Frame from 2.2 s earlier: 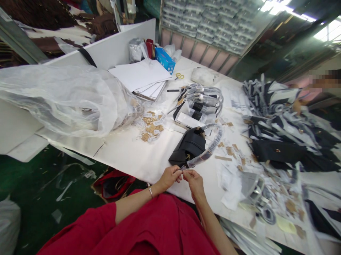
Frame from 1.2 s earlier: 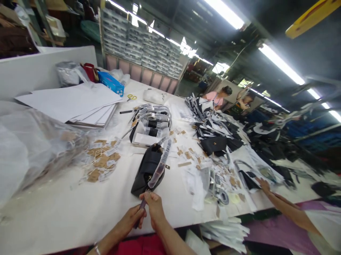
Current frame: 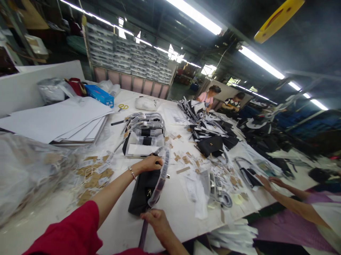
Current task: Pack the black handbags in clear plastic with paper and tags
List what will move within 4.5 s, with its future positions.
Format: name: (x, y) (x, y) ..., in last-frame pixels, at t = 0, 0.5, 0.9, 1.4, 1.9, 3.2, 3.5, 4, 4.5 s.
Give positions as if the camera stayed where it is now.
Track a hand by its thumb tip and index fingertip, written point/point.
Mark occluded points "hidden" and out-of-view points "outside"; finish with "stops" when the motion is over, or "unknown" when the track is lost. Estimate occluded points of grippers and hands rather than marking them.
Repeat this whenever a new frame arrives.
black handbag with plastic-wrapped handle: (146, 187) (142, 190) (147, 178) (150, 189) (145, 177) (154, 178) stops
small clear plastic sleeve: hidden hidden hidden hidden hidden (198, 193) (186, 212) (155, 232) (140, 247)
left hand: (158, 167)/(162, 165) (145, 170)/(143, 170) (139, 176)/(137, 175) (117, 194)/(122, 182) unknown
right hand: (144, 213)/(142, 219) (152, 210)/(157, 219) (173, 180)/(176, 176) (160, 202)/(166, 193) (153, 183)/(155, 174) (199, 194)/(197, 196) (190, 208)/(188, 210) (165, 214)/(159, 213) (138, 227)/(143, 232)

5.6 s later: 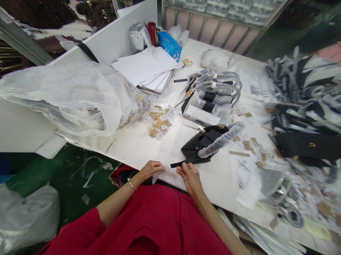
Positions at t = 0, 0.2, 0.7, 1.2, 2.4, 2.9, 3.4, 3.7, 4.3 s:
small clear plastic sleeve: (166, 176) (167, 177) (170, 178) (178, 173) (187, 162) (188, 160) (189, 164) (187, 161) (185, 167)
left hand: (164, 169)/(161, 173) (166, 170)/(164, 173) (170, 172)/(168, 174) (186, 162)/(182, 164) (191, 151)/(190, 153) (189, 156)/(190, 159) (189, 162)/(193, 159) (180, 165)/(184, 164) (196, 158)/(190, 162)
right hand: (183, 163)/(184, 165) (182, 164)/(184, 166) (182, 165)/(183, 169) (193, 165)/(188, 163) (192, 152)/(191, 156) (192, 151)/(191, 156) (194, 152)/(193, 156) (194, 152)/(194, 157) (195, 156)/(193, 162)

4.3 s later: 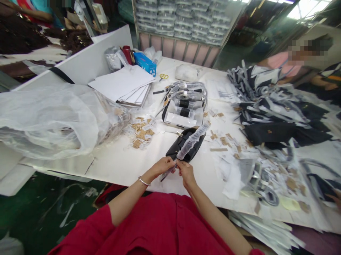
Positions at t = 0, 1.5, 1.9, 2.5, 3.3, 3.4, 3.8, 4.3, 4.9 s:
black handbag with plastic-wrapped handle: (185, 145) (194, 148) (192, 150) (187, 147) stops
small clear plastic sleeve: (168, 172) (178, 176) (176, 178) (177, 172) (171, 180) (170, 179) (170, 180) (173, 183) (170, 178)
piece of clear tape: hidden (264, 204) (264, 210) (180, 169) (177, 170) (177, 169) (177, 168) hidden hidden
left hand: (177, 161)/(173, 166) (188, 167)/(183, 170) (186, 168)/(183, 171) (182, 167)/(178, 173) (179, 170)/(176, 173) (179, 170)/(176, 173) (180, 168)/(178, 174) (182, 173)/(181, 176) (179, 169)/(177, 173)
right hand: (176, 159)/(176, 165) (264, 195)/(261, 196) (253, 200)/(258, 205) (181, 166)/(184, 171) (178, 168)/(179, 168) (178, 167)/(180, 167) (180, 169)/(181, 167) (178, 162)/(180, 166) (180, 169)/(182, 166)

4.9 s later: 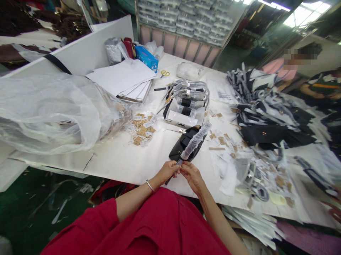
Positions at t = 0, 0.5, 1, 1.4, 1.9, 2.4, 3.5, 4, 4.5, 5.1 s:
black handbag with plastic-wrapped handle: (187, 144) (186, 145) (186, 145) (190, 146) (190, 150) (177, 152) (181, 159) stops
small clear plastic sleeve: (172, 174) (174, 172) (177, 166) (178, 168) (186, 174) (206, 173) stops
left hand: (181, 166)/(179, 170) (179, 175)/(177, 178) (165, 164)/(166, 165) (180, 147)/(192, 145) (196, 159)/(196, 162) (184, 154)/(189, 148) (180, 172)/(185, 159) (171, 169)/(182, 165) (172, 167)/(180, 163) (170, 163)/(182, 164)
right hand: (182, 166)/(184, 163) (180, 163)/(181, 165) (185, 165)/(184, 167) (193, 166)/(194, 162) (202, 163)/(198, 164) (210, 170)/(209, 168) (187, 176)/(188, 160) (184, 169)/(186, 161) (183, 174)/(185, 161) (185, 170)/(182, 164)

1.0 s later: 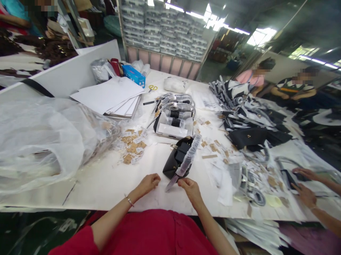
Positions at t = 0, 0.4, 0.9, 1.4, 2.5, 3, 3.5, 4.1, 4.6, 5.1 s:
black handbag with plastic-wrapped handle: (179, 158) (183, 159) (183, 163) (171, 167) (176, 173) stops
small clear plastic sleeve: (172, 183) (173, 184) (182, 190) (203, 185) stops
left hand: (159, 183)/(161, 183) (173, 161)/(184, 157) (189, 173)/(190, 176) (178, 168)/(183, 161) (176, 189)/(179, 173) (166, 186)/(178, 180) (167, 184)/(175, 178) (165, 180)/(177, 179) (170, 189)/(178, 181) (173, 190)/(179, 179)
right hand: (179, 180)/(179, 183) (188, 180)/(190, 176) (196, 176)/(193, 178) (205, 183)/(204, 180) (184, 192)/(183, 174) (180, 184)/(181, 175) (179, 191)/(180, 175) (181, 186)/(178, 179) (177, 199)/(180, 181) (177, 199)/(180, 178)

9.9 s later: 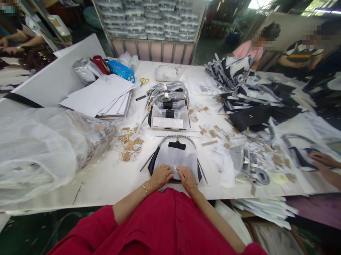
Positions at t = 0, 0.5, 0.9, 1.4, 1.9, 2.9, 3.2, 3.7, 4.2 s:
left hand: (174, 175)/(172, 175) (173, 173)/(175, 169) (174, 175)/(174, 170) (173, 174)/(174, 170) (177, 181)/(179, 163) (175, 167)/(173, 154) (176, 164)/(174, 155) (176, 155)/(172, 158) (175, 157)/(172, 155)
right hand: (180, 172)/(176, 168) (177, 169)/(177, 171) (178, 169)/(178, 173) (175, 170)/(174, 168) (179, 168)/(176, 167) (177, 165)/(176, 154) (176, 165)/(178, 159) (178, 160)/(182, 163) (178, 163)/(184, 164)

